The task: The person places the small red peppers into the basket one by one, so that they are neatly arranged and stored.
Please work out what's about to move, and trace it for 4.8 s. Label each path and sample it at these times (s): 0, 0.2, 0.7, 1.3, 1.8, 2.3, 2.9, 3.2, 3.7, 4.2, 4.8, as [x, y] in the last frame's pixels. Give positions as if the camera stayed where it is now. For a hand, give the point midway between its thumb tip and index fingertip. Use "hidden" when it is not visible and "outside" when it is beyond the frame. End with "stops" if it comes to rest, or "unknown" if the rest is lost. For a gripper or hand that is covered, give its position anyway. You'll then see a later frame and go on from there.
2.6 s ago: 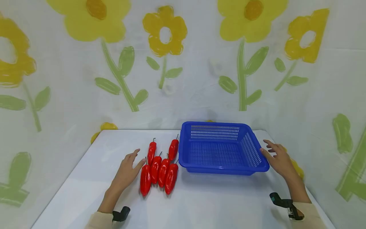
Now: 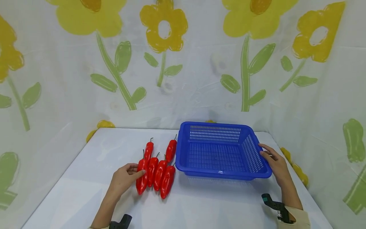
small red pepper: [141, 176] [144, 174] [152, 168] [164, 158] [175, 152] [186, 150] [197, 147] [203, 145] [212, 144] [219, 143] [230, 144]
left hand: [140, 170] [142, 168] [149, 161] [161, 152] [172, 146] [183, 143] [195, 141] [201, 140] [210, 139] [217, 138] [229, 139]

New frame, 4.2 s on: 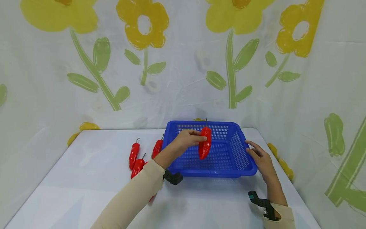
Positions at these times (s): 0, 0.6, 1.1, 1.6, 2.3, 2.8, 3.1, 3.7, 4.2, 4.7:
small red pepper: [205, 142] [216, 142] [221, 144] [225, 148] [228, 154] stops
left hand: [203, 137] [215, 138] [220, 140] [222, 144] [225, 149] [224, 148] [224, 145] [218, 141] [210, 141] [198, 139]

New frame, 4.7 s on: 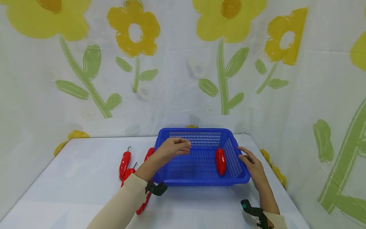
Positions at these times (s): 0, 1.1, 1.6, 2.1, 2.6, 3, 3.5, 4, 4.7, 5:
left hand: [190, 146] [156, 147] [145, 147] [129, 147] [119, 149] [117, 153] [118, 160] [121, 164] [120, 164] [118, 161]

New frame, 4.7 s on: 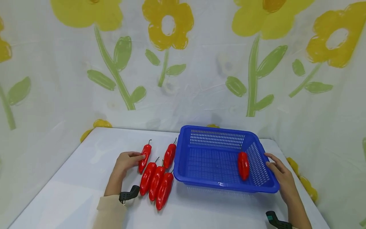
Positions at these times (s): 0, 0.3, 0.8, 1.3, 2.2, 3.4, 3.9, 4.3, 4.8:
small red pepper: [144, 158] [145, 154] [149, 149] [160, 149] [177, 145] [203, 144] [211, 143] [220, 145] [226, 148]
left hand: [141, 157] [140, 153] [143, 147] [154, 147] [171, 143] [197, 142] [206, 140] [214, 143] [221, 146]

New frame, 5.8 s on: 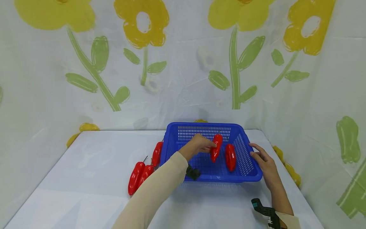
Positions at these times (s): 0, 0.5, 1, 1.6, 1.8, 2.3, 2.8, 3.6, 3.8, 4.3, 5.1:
small red pepper: [216, 148] [219, 150] [222, 153] [222, 155] [221, 155] [221, 158] stops
left hand: [213, 145] [216, 146] [220, 152] [220, 153] [219, 153] [219, 152] [223, 146] [208, 142] [204, 140] [193, 141] [171, 140]

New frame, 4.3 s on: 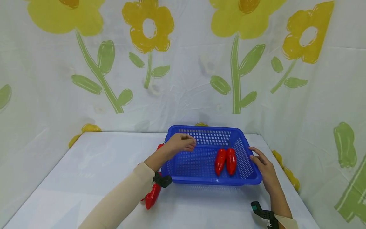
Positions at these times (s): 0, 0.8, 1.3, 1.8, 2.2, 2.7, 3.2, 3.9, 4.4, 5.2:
small red pepper: [139, 176] [139, 176] [139, 176] [139, 176] [139, 176] [134, 180] [134, 179] [133, 176] [137, 168] [146, 158]
left hand: [195, 143] [173, 142] [151, 147] [140, 156] [133, 164] [134, 173] [134, 176] [132, 171] [135, 164] [144, 153]

